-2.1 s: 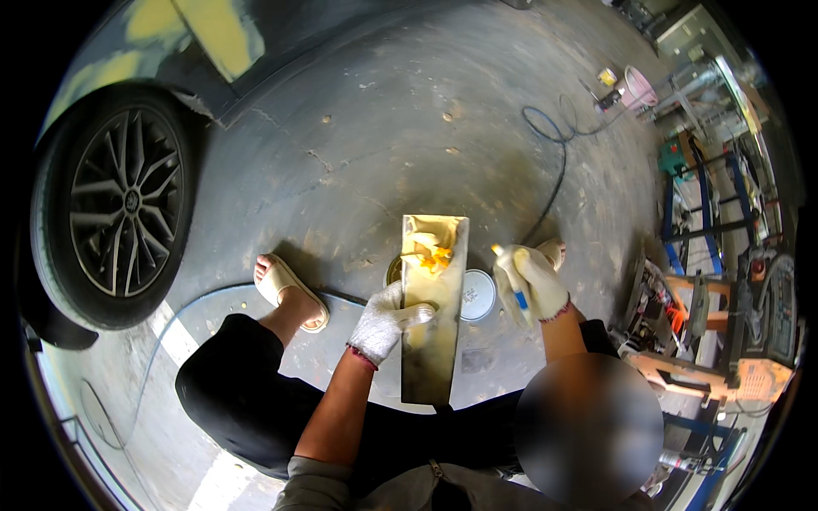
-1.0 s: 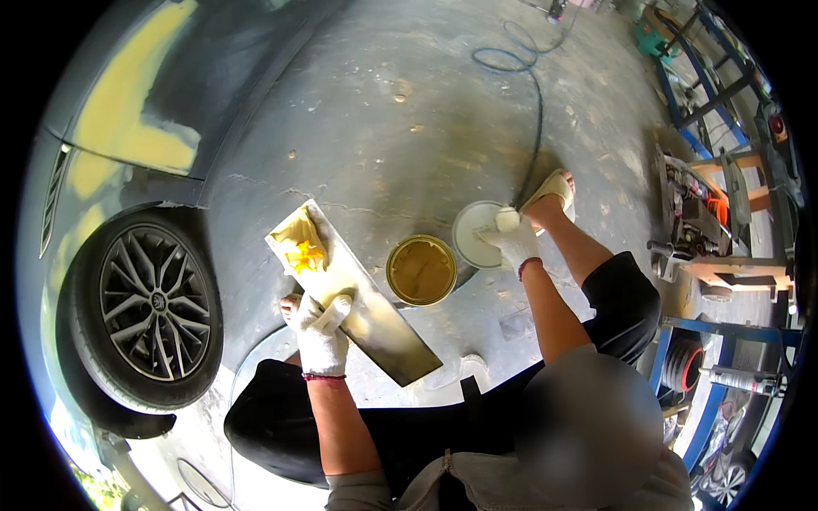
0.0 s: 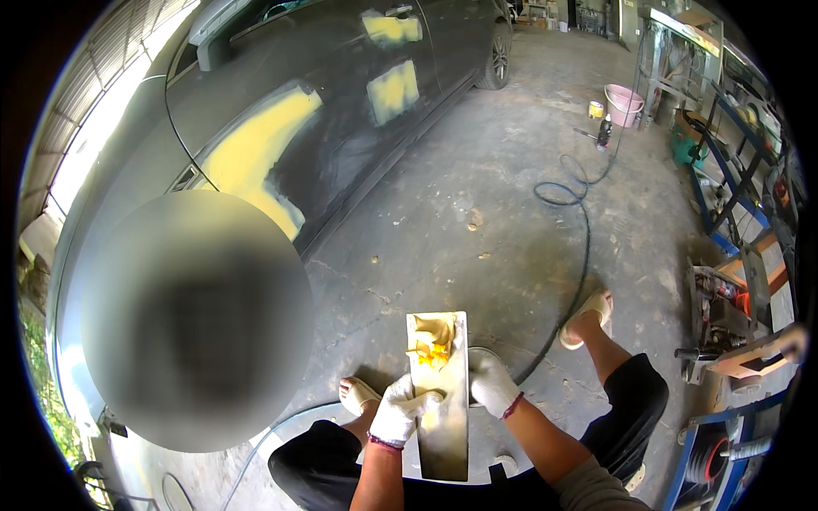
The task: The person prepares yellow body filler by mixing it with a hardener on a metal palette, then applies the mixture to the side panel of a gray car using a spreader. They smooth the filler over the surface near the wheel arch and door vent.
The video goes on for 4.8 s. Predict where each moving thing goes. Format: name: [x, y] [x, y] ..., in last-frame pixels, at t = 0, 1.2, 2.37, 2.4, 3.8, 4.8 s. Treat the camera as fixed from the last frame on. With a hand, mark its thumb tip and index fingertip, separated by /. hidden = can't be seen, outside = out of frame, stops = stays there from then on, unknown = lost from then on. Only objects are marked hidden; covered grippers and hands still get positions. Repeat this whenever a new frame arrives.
long metal mixing palette: [440, 393] [438, 370] [417, 388] [418, 388] [439, 399] [419, 379]
flat metal filler spreader: hidden [464, 332] [433, 347] [431, 349] [451, 346] [443, 343]
left hand: [437, 394]/[438, 376] [439, 395]/[433, 356] [421, 425]/[418, 391] [425, 423]/[420, 390] [417, 425]/[428, 395] [428, 408]/[418, 362]
right hand: [460, 363]/[452, 356] [473, 345]/[468, 336] [456, 360]/[448, 342] [447, 365]/[437, 353] [467, 361]/[464, 328] [454, 361]/[452, 349]

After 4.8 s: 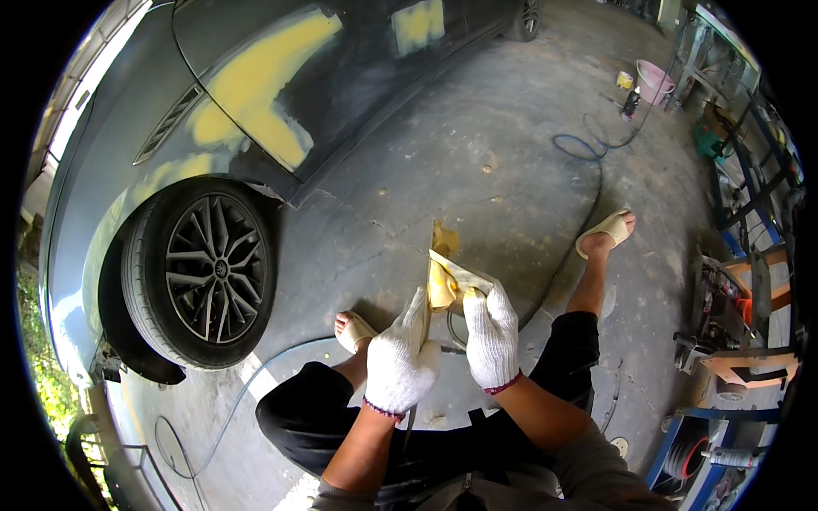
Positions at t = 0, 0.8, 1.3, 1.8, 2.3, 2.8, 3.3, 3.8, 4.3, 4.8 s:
long metal mixing palette: [431, 313] [443, 344] [424, 321] [448, 297] [439, 333] [422, 327] [420, 314] [406, 310] [417, 348] [419, 324]
flat metal filler spreader: [460, 275] [495, 246] [442, 290] [469, 295] [541, 204] [490, 246] [453, 268] [489, 276] [466, 296] [470, 260]
left hand: [437, 346]/[432, 294] [418, 364]/[431, 336] [436, 360]/[428, 319] [436, 335]/[438, 287] [421, 358]/[430, 326] [419, 373]/[416, 333] [423, 347]/[419, 292] [406, 331]/[406, 304] [391, 350]/[405, 324] [432, 358]/[423, 302]
right hand: [471, 296]/[468, 283] [521, 286]/[515, 254] [462, 312]/[446, 297] [488, 303]/[475, 289] [554, 257]/[574, 226] [478, 278]/[470, 248] [469, 291]/[464, 278] [512, 293]/[505, 270] [471, 292]/[460, 265] [485, 283]/[479, 262]

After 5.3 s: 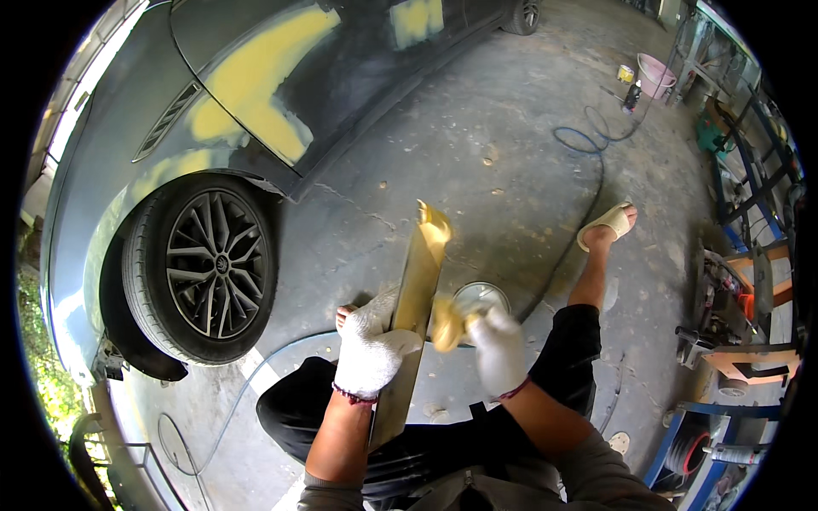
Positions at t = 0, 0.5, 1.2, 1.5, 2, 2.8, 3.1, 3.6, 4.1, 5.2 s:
long metal mixing palette: [410, 319] [415, 353] [427, 315] [418, 307] [440, 342] [421, 312] [414, 316] [433, 349] [398, 320] [436, 345]
flat metal filler spreader: [456, 322] [440, 276] [461, 255] [445, 325] [481, 265] [462, 250] [448, 322] [454, 289] [416, 309] [456, 286]
left hand: [421, 341]/[421, 295] [392, 343]/[411, 315] [428, 344]/[424, 288] [428, 344]/[426, 290] [411, 381]/[426, 341] [423, 344]/[415, 287] [418, 344]/[422, 291] [403, 373]/[421, 335] [428, 353]/[407, 294] [402, 369]/[420, 331]
right hand: [481, 311]/[471, 299] [458, 301]/[445, 271] [477, 282]/[476, 263] [466, 330]/[457, 321] [500, 304]/[502, 258] [474, 279]/[470, 259] [465, 320]/[456, 307] [485, 309]/[473, 268] [445, 311]/[431, 291] [495, 313]/[479, 253]

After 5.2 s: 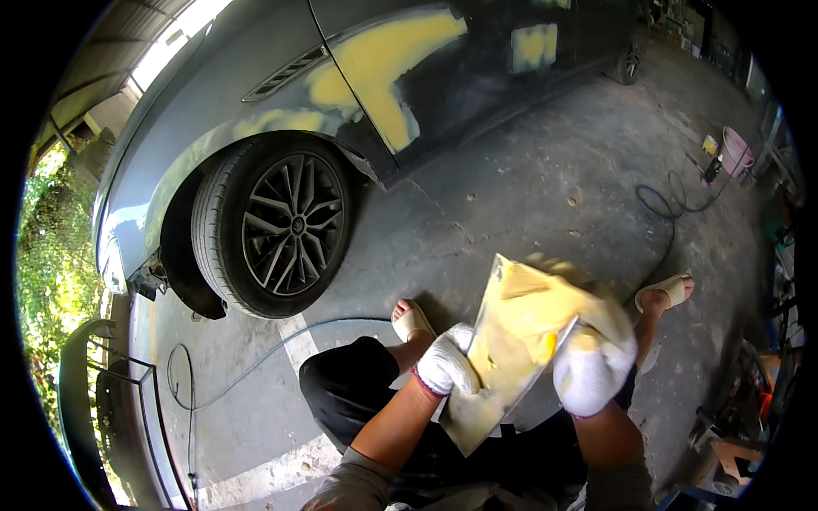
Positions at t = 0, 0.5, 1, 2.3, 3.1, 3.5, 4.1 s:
long metal mixing palette: [504, 355] [491, 318] [499, 325] [514, 329] [497, 357] [484, 321] [507, 332]
flat metal filler spreader: [560, 300] [512, 312] [521, 334] [562, 287] [567, 288] [585, 293] [567, 282]
left hand: [467, 369]/[490, 339] [502, 359]/[495, 301] [499, 349]/[515, 298] [515, 360]/[523, 305] [471, 341]/[491, 325] [473, 332]/[477, 308] [513, 357]/[519, 322]
right hand: [586, 330]/[585, 278] [524, 331]/[511, 318] [532, 342]/[528, 328] [566, 315]/[565, 301] [581, 325]/[588, 291] [599, 304]/[590, 287] [571, 299]/[568, 280]

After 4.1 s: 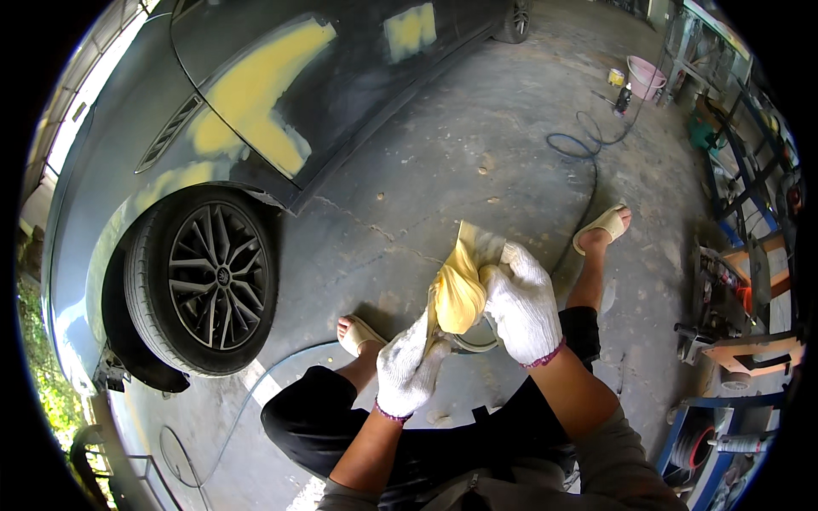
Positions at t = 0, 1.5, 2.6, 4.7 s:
long metal mixing palette: [431, 326] [422, 319] [424, 356] [420, 321]
flat metal filler spreader: [476, 258] [468, 252] [449, 282] [469, 258]
left hand: [447, 348]/[438, 312] [432, 341]/[413, 287] [398, 392]/[413, 339] [429, 357]/[412, 298]
right hand: [484, 275]/[478, 255] [485, 277]/[476, 260] [467, 300]/[455, 272] [476, 291]/[472, 265]

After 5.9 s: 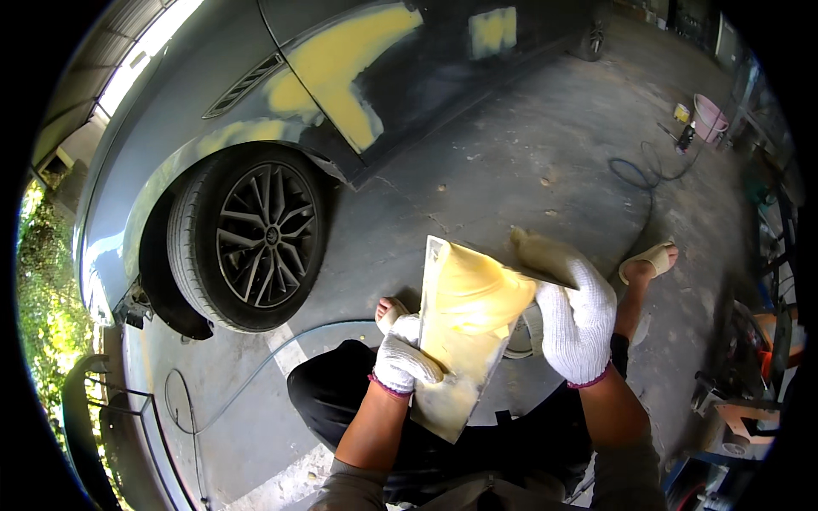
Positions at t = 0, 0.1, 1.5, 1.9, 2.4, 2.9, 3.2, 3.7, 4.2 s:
long metal mixing palette: [460, 339] [460, 338] [488, 328] [467, 344] [446, 331] [453, 284] [475, 309] [491, 297] [470, 345]
flat metal filler spreader: [534, 276] [546, 272] [585, 236] [515, 297] [534, 319] [505, 306] [540, 253] [549, 271] [535, 338]
left hand: [425, 331]/[443, 309] [431, 336]/[448, 309] [460, 315]/[477, 295] [431, 337]/[456, 306] [426, 320]/[428, 305] [462, 320]/[454, 283] [478, 343]/[475, 306] [481, 331]/[489, 295] [442, 338]/[464, 305]
right hand: [541, 281]/[535, 254] [555, 281]/[549, 252] [592, 253]/[583, 213] [530, 327]/[522, 288] [553, 286]/[538, 279] [528, 303]/[519, 292] [546, 263]/[545, 244] [564, 277]/[563, 254] [526, 345]/[524, 305]

